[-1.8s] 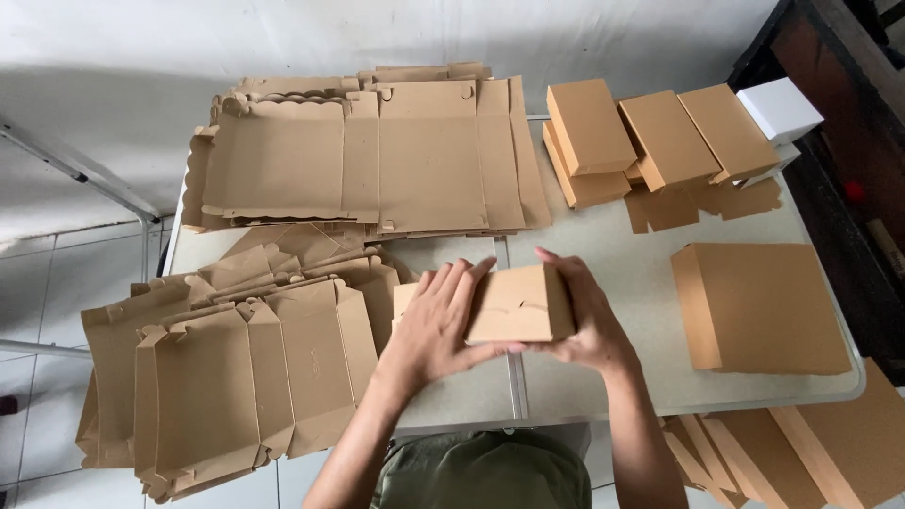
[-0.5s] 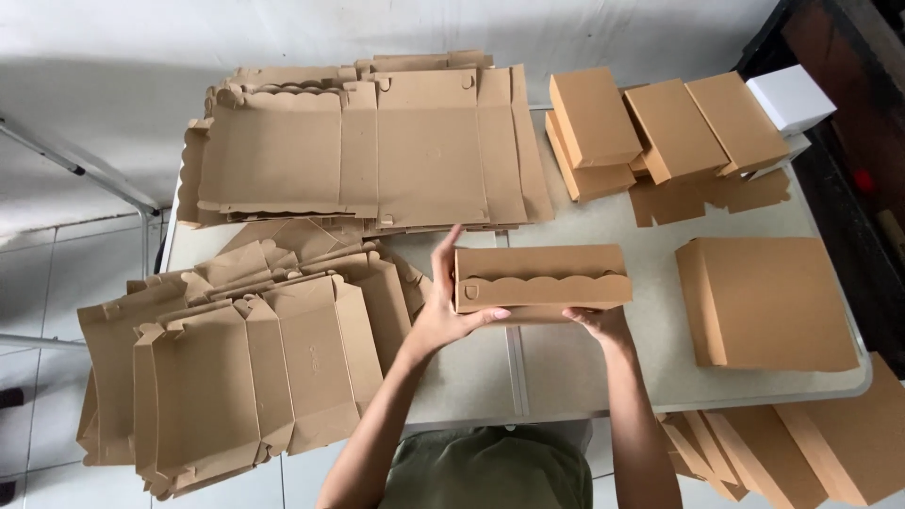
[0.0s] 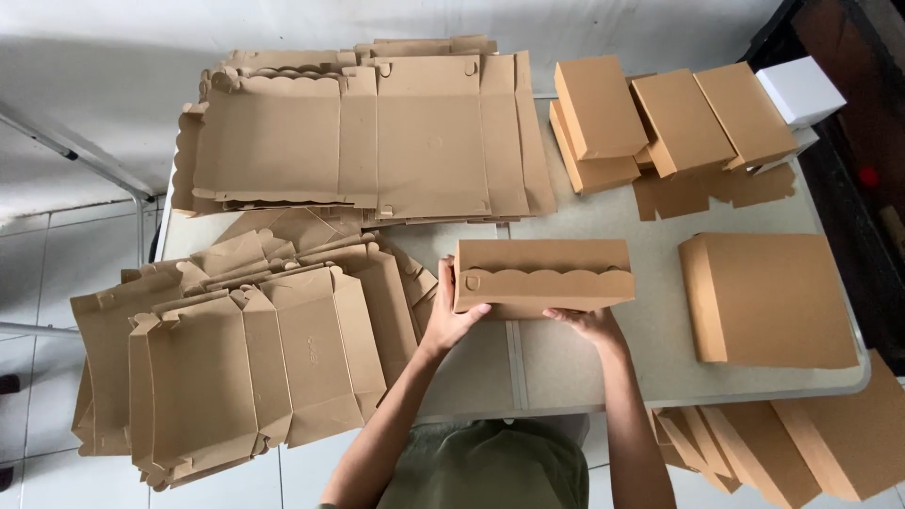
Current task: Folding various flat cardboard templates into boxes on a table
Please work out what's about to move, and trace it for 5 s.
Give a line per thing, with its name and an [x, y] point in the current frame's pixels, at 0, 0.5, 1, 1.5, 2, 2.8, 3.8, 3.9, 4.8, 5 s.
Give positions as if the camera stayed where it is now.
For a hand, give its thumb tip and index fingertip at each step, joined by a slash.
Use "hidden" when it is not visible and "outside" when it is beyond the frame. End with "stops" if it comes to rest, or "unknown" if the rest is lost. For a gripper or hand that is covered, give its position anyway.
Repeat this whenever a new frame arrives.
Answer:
brown cardboard box with scalloped lid: [542, 279] [536, 242] [544, 280] [541, 286] [556, 317] [514, 306] [511, 303] [512, 304] [567, 277] [542, 288]
left hand: [492, 303]/[464, 259] [514, 302]/[465, 256] [523, 345]/[499, 266] [536, 356]/[528, 278] [534, 360]/[545, 294] [457, 336]/[457, 313] [457, 344]/[435, 292] [461, 346]/[438, 295] [459, 335]/[428, 255] [447, 333]/[440, 296]
right hand: [545, 324]/[554, 291] [539, 304]/[637, 264] [565, 374]/[577, 290] [640, 295]/[629, 238] [566, 390]/[633, 327] [569, 337]/[586, 308] [536, 343]/[534, 327] [533, 345]/[536, 325] [595, 338]/[591, 339] [519, 327]/[517, 340]

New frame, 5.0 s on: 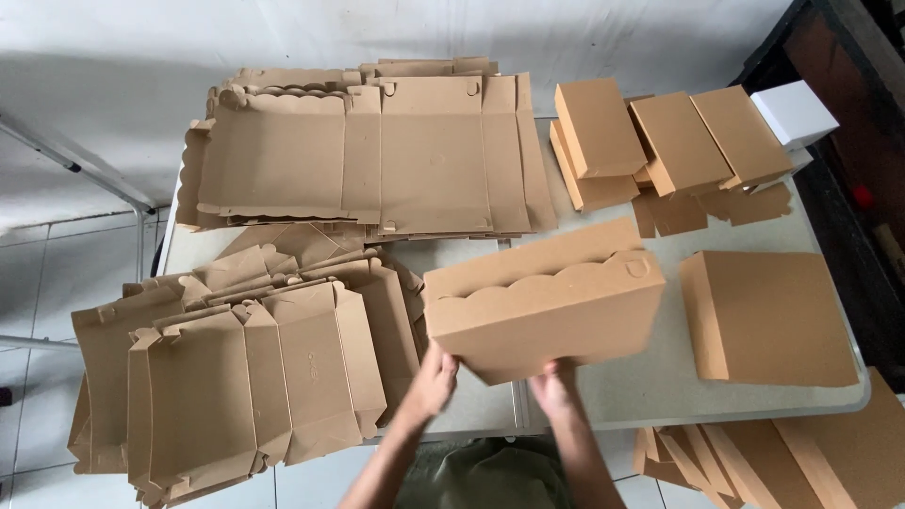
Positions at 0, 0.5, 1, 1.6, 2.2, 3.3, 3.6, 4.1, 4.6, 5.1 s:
brown cardboard box with scalloped lid: [544, 304] [522, 305] [519, 334] [514, 333] [523, 324] [524, 331] [521, 328] [525, 324] [510, 305] [512, 312]
left hand: [450, 349]/[442, 312] [418, 356]/[410, 281] [464, 366]/[426, 299] [454, 335]/[471, 322] [447, 328]/[467, 327] [449, 341]/[466, 336] [451, 339]/[468, 332] [475, 372]/[450, 279] [445, 389]/[406, 277] [450, 351]/[429, 263]
right hand: [521, 343]/[519, 356] [592, 365]/[573, 319] [561, 347]/[581, 304] [531, 340]/[521, 312] [467, 371]/[464, 282] [519, 372]/[528, 304] [518, 368]/[528, 303] [537, 366]/[552, 293] [531, 366]/[559, 270] [549, 350]/[583, 258]

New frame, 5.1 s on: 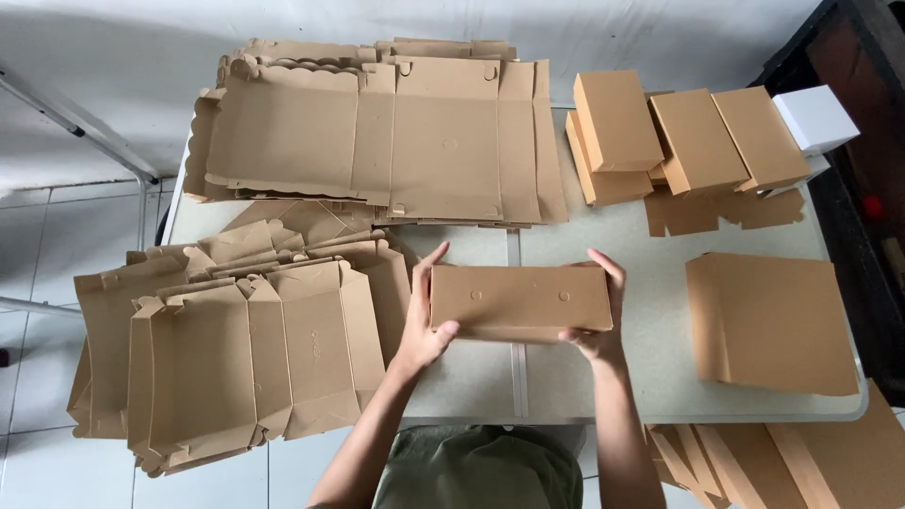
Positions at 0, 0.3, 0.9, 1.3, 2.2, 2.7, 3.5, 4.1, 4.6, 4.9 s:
brown cardboard box with scalloped lid: [520, 301] [520, 298] [552, 295] [533, 281] [526, 269] [521, 269] [560, 267] [665, 268] [703, 279] [772, 291]
cardboard template with angled flaps: [259, 358] [259, 358] [259, 358] [259, 358] [259, 358] [259, 358] [269, 350] stops
left hand: [458, 336]/[439, 247] [462, 340]/[449, 268] [487, 346]/[460, 268] [487, 337]/[444, 241] [473, 301]/[467, 273] [428, 312]/[394, 304] [397, 299]/[381, 307] [408, 303]/[385, 307] [512, 333]/[508, 327] [566, 377]/[563, 370]
right hand: [556, 341]/[594, 251] [575, 318]/[582, 275] [644, 322]/[636, 286] [587, 346]/[630, 278] [486, 383]/[479, 324] [486, 346]/[480, 325] [506, 341]/[501, 342] [601, 323]/[594, 322] [660, 335]/[640, 333] [727, 354]/[697, 340]

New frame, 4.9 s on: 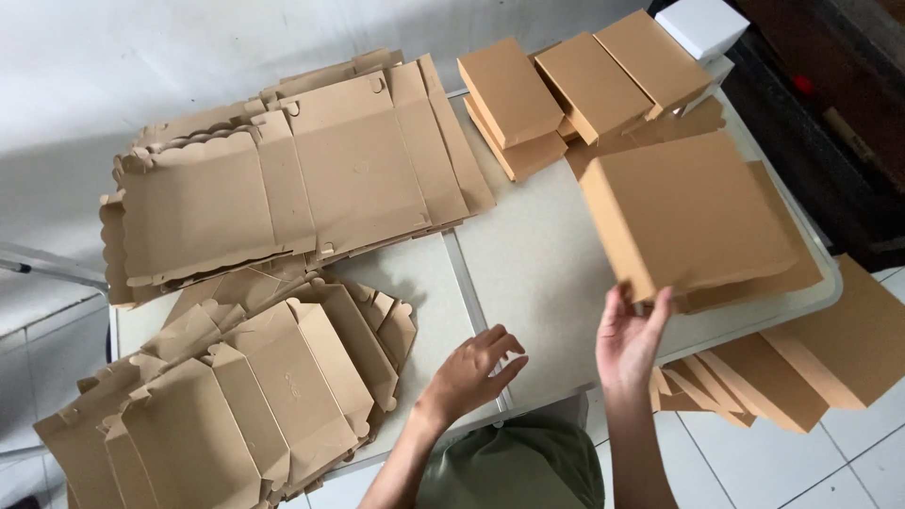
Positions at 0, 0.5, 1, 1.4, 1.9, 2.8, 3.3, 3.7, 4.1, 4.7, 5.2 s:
brown cardboard box with scalloped lid: [687, 216] [734, 213] stops
flat scalloped cardboard template: [287, 184] [287, 184] [287, 184] [287, 184] [284, 181] [338, 251] [346, 294] [400, 255] [373, 244] [391, 239] [391, 237]
left hand: [524, 363]/[521, 357] [508, 375]/[505, 374] [499, 371]/[499, 370] [399, 276]/[394, 257] [368, 254]/[377, 239] [414, 312]/[419, 319] [346, 376]/[363, 361] [355, 340]/[300, 302] [303, 328]/[315, 296] [375, 274]/[350, 247] [412, 293]/[388, 256]
right hand: [669, 290]/[643, 283] [560, 247]/[573, 215] [515, 244]/[521, 214] [429, 273]/[417, 261] [437, 265]/[430, 255] [506, 220]/[499, 202] [491, 242]/[488, 237] [512, 267]/[518, 249] [545, 320]/[491, 283] [433, 261]/[430, 222] [404, 291]/[408, 241]

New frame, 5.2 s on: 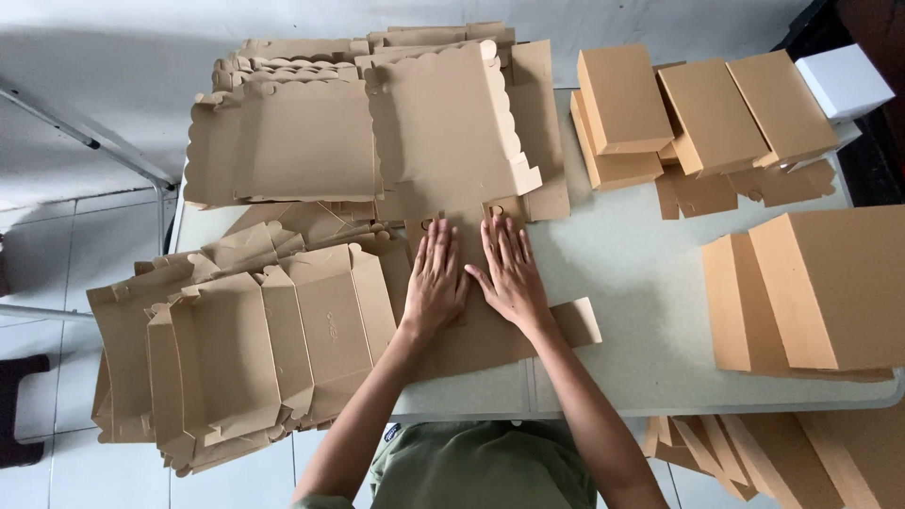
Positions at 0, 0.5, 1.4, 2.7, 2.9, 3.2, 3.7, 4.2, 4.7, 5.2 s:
left hand: [469, 273]/[457, 230] [507, 264]/[498, 216] [505, 262]/[495, 216] [506, 262]/[496, 215] [505, 263]/[497, 218] [505, 264]/[497, 218] [512, 281]/[500, 225] [514, 295]/[501, 228] [513, 294]/[500, 229] [514, 287]/[500, 227]
right hand: [464, 269]/[483, 221] [509, 231]/[503, 222] [504, 209]/[527, 228] [540, 315]/[551, 281] [533, 309]/[547, 277] [541, 328]/[553, 296] [537, 315]/[567, 300] [519, 245]/[559, 239] [514, 241]/[558, 243] [522, 291]/[538, 270]

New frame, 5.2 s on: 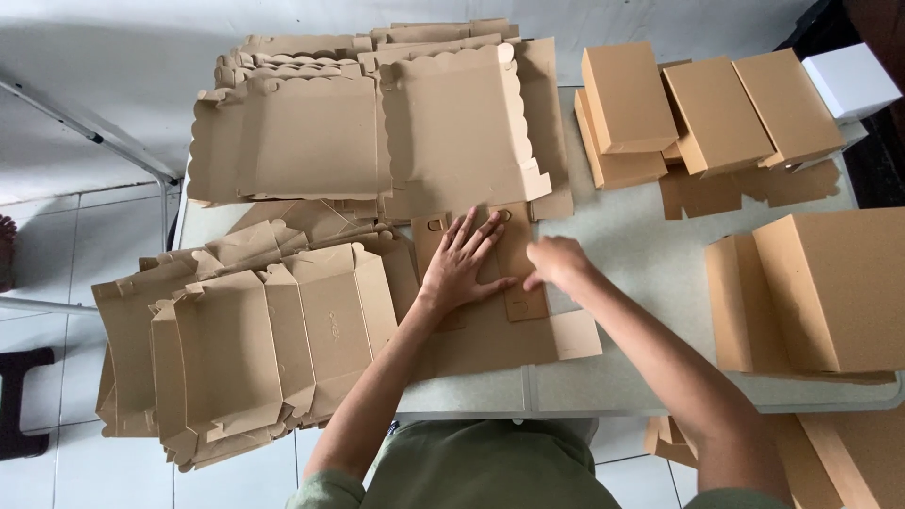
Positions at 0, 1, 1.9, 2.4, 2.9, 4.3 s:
left hand: [516, 287]/[503, 226] [470, 283]/[435, 244] [461, 294]/[437, 262] [481, 352]/[447, 317] [476, 356]/[448, 315] [485, 347]/[447, 319]
right hand: [525, 290]/[541, 269] [528, 310]/[550, 294] [453, 264]/[454, 250] [411, 234]/[432, 230] [411, 251]/[433, 233] [405, 260]/[434, 254]

